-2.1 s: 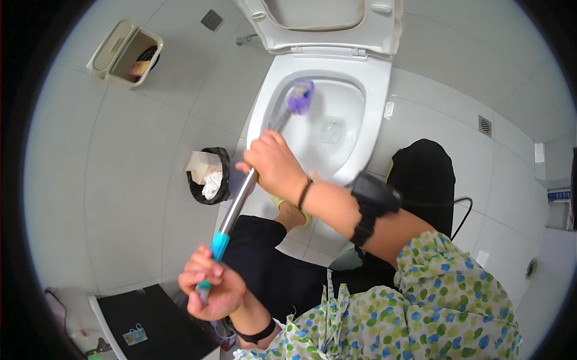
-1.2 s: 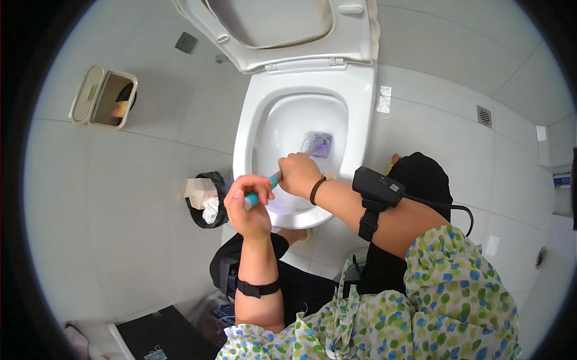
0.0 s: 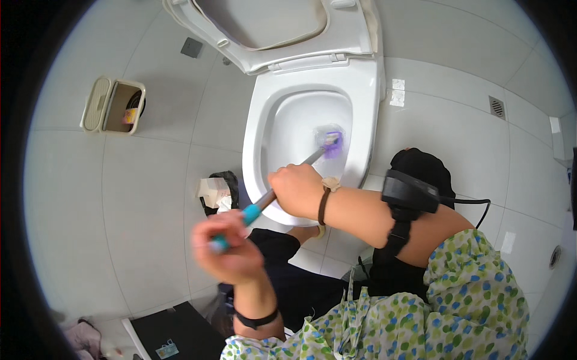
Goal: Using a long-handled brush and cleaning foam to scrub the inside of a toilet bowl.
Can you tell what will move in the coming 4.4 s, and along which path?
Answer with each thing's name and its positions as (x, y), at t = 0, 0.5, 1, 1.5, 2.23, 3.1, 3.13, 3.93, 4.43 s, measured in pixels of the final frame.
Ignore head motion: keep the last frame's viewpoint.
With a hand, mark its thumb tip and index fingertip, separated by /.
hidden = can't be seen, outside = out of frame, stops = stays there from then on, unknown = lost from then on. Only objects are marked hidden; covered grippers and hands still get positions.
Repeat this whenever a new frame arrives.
long-handled toilet brush with purple head: (272, 195) (270, 197) (290, 171) (274, 210) (289, 180) (280, 204) (277, 202) (297, 185) (266, 218)
left hand: (195, 242)/(226, 229) (196, 238)/(224, 224) (260, 175)/(263, 178) (268, 289)/(268, 268) (276, 194)/(281, 193) (286, 314)/(276, 297) (291, 306)/(280, 292) (281, 206)/(281, 198) (233, 242)/(234, 211)
right hand: (277, 193)/(280, 188) (266, 201)/(260, 196) (282, 176)/(283, 172) (257, 228)/(264, 216) (286, 183)/(285, 180) (267, 215)/(256, 211) (263, 215)/(255, 210) (290, 196)/(288, 185) (266, 227)/(258, 216)

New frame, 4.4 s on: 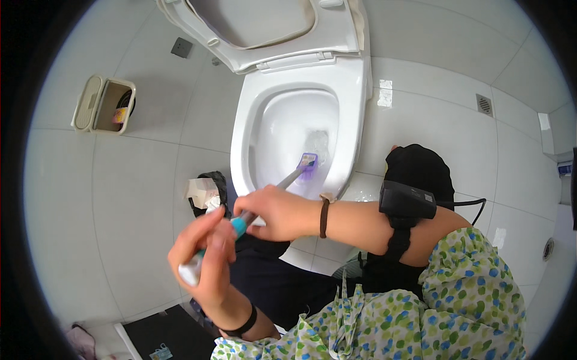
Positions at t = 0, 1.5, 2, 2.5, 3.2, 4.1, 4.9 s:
long-handled toilet brush with purple head: (253, 212) (244, 227) (288, 194) (280, 188) (246, 195) (267, 204) (233, 267)
left hand: (219, 235)/(219, 203) (191, 265)/(200, 245) (267, 225)/(270, 218) (236, 222)/(242, 214) (186, 210)/(197, 196) (211, 242)/(217, 228) outside/(174, 353)
right hand: (254, 223)/(246, 212) (241, 236)/(247, 229) (279, 206)/(289, 203) (273, 215)/(283, 206) (233, 216)/(245, 206) (262, 216)/(267, 213) (215, 291)/(225, 286)

